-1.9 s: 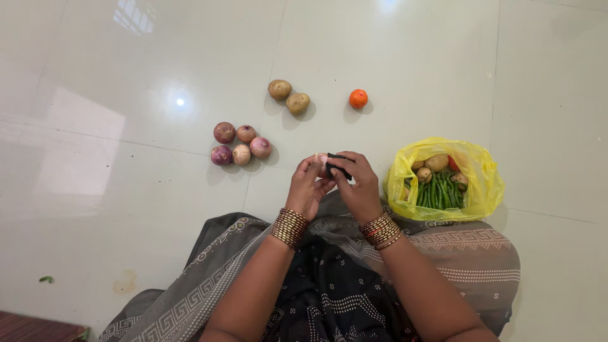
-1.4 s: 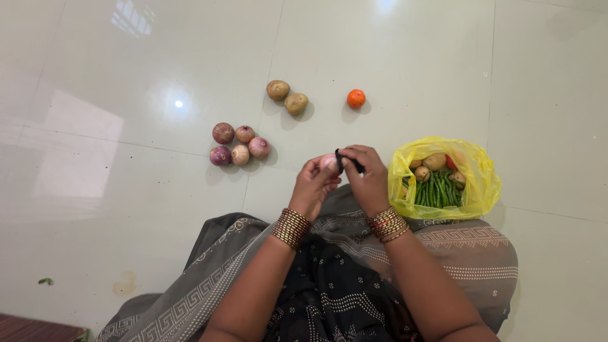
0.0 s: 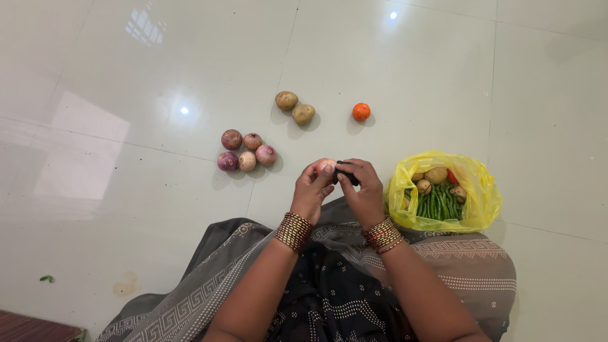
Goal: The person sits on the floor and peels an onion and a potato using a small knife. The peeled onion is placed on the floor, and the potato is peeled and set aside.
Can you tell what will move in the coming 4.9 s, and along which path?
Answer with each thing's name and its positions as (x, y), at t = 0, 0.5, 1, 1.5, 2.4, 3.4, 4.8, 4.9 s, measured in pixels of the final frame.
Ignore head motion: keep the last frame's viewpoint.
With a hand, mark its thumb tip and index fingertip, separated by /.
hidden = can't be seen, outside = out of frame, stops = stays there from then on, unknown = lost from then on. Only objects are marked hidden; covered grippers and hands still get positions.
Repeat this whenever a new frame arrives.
small pinkish-orange onion: (327, 169) (333, 174) (338, 175) (333, 173) (331, 171) (330, 172) (338, 170) (333, 166)
small black cloth: (345, 174) (353, 172) (356, 171) (351, 174) (349, 173) (348, 169) (354, 165) (349, 169)
left hand: (326, 166)/(329, 163) (336, 169)/(337, 166) (345, 176)/(343, 167) (337, 172)/(336, 165) (325, 166)/(331, 164) (335, 176)/(329, 159) (343, 172)/(340, 160) (334, 166)/(330, 159)
right hand: (340, 176)/(340, 166) (347, 172)/(345, 163) (350, 167)/(349, 158) (345, 171)/(345, 161) (344, 171)/(343, 162) (345, 168)/(345, 155) (352, 167)/(353, 152) (344, 171)/(346, 156)

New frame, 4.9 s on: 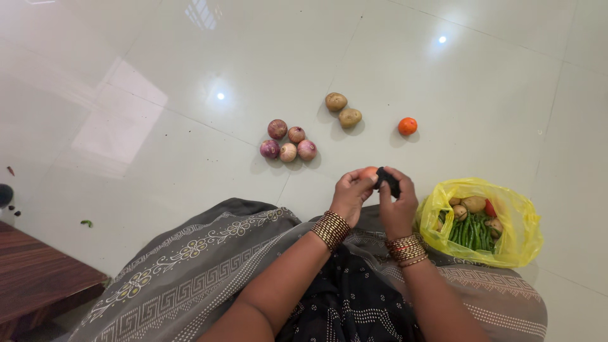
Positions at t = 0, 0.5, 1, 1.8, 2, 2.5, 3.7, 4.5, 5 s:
small black cloth: (389, 181) (396, 181) (395, 179) (386, 181) (382, 182) (380, 182) (389, 181) (375, 180) (393, 178)
left hand: (373, 177)/(368, 169) (381, 183)/(374, 173) (382, 184)/(380, 175) (368, 172)/(366, 171) (367, 172)/(363, 169) (365, 169)/(361, 170) (372, 171)/(374, 172) (361, 166)/(360, 167) (377, 178)/(378, 176)
right hand: (383, 183)/(389, 169) (394, 179)/(395, 168) (394, 178)/(394, 166) (383, 183)/(386, 169) (378, 185)/(381, 171) (376, 186)/(380, 171) (387, 183)/(387, 167) (370, 188)/(374, 166) (388, 179)/(393, 166)

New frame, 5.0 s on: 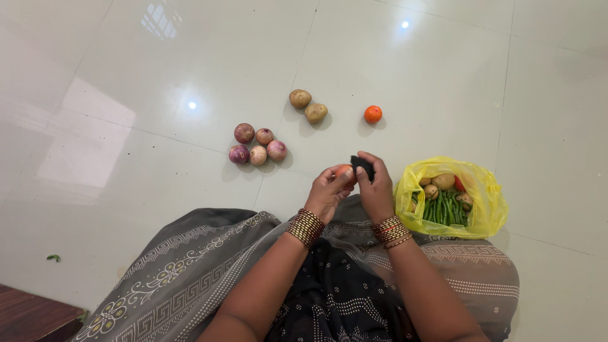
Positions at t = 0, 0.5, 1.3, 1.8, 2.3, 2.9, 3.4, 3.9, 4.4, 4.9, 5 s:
left hand: (347, 170)/(350, 167) (346, 171)/(345, 166) (346, 169)/(347, 167) (347, 170)/(347, 165) (340, 166)/(342, 166) (339, 165)/(340, 163) (336, 163)/(338, 162) (344, 168)/(341, 166) (348, 173)/(345, 167) (345, 170)/(343, 161) (344, 171)/(343, 161)
right hand: (359, 169)/(361, 155) (353, 172)/(352, 161) (359, 170)/(356, 156) (358, 171)/(356, 157) (350, 175)/(351, 163) (348, 177)/(349, 163) (349, 176)/(352, 161) (360, 170)/(357, 159) (358, 172)/(357, 159) (350, 176)/(349, 163) (352, 174)/(353, 160)

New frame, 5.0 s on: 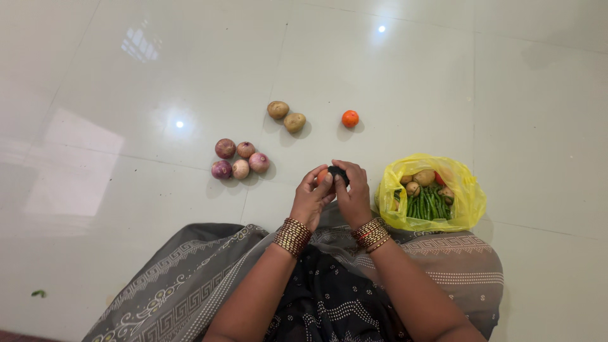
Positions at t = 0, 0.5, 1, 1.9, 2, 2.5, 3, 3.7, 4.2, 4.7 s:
small pinkish-orange onion: (327, 178) (317, 176) (314, 174) (325, 178) (324, 177) (324, 179) (319, 176) (324, 179) (318, 176) (316, 184)
left hand: (329, 174)/(328, 165) (320, 175)/(319, 169) (316, 171)/(317, 166) (327, 176)/(326, 171) (326, 176)/(326, 170) (327, 176)/(325, 170) (323, 174)/(322, 167) (327, 176)/(327, 170) (319, 173)/(319, 168) (316, 181)/(316, 177)
right hand: (336, 176)/(336, 162) (331, 179)/(328, 164) (328, 181)/(326, 166) (339, 174)/(336, 160) (340, 173)/(337, 159) (337, 176)/(334, 162) (332, 180)/(330, 165) (338, 178)/(335, 164) (331, 182)/(329, 168) (334, 189)/(327, 170)

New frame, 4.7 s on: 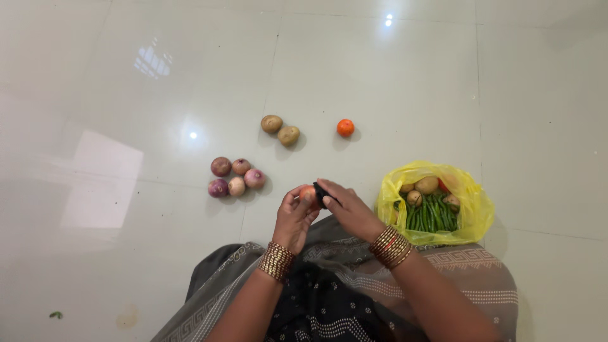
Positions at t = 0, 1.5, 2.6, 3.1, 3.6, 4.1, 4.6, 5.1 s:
small pinkish-orange onion: (308, 195) (321, 175) (318, 179) (322, 182) (319, 182) (315, 181) (312, 181) (308, 180)
small black cloth: (322, 195) (344, 177) (337, 174) (339, 173) (338, 176) (335, 177) (334, 180) (331, 182)
left hand: (307, 193)/(308, 188) (321, 174)/(321, 168) (326, 185)/(314, 170) (332, 187)/(319, 171) (331, 187)/(319, 172) (327, 184)/(317, 173) (323, 183)/(313, 171) (310, 178)/(307, 172)
right hand: (325, 199)/(318, 180) (341, 185)/(340, 170) (332, 176)/(329, 165) (336, 172)/(331, 164) (335, 178)/(333, 166) (331, 181)/(331, 170) (328, 184)/(329, 173) (324, 189)/(326, 174)

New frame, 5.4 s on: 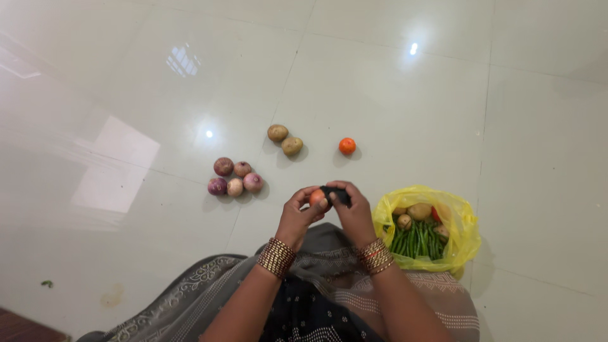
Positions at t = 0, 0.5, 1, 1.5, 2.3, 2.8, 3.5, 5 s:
small pinkish-orange onion: (318, 199) (316, 200) (312, 199) (311, 193) (322, 201) (309, 190) (317, 194) (311, 191)
small black cloth: (335, 195) (332, 194) (329, 199) (332, 194) (339, 191) (320, 194) (337, 194) (333, 197)
left hand: (324, 201)/(321, 189) (323, 204)/(318, 191) (316, 197)/(314, 189) (312, 190)/(310, 184) (324, 200)/(321, 192) (304, 186)/(307, 184) (324, 197)/(319, 183) (319, 197)/(313, 181)
right hand: (332, 196)/(331, 186) (329, 196)/(328, 188) (323, 202)/(322, 191) (325, 196)/(327, 186) (333, 191)/(332, 183) (326, 197)/(319, 181) (329, 197)/(328, 183) (325, 203)/(327, 187)

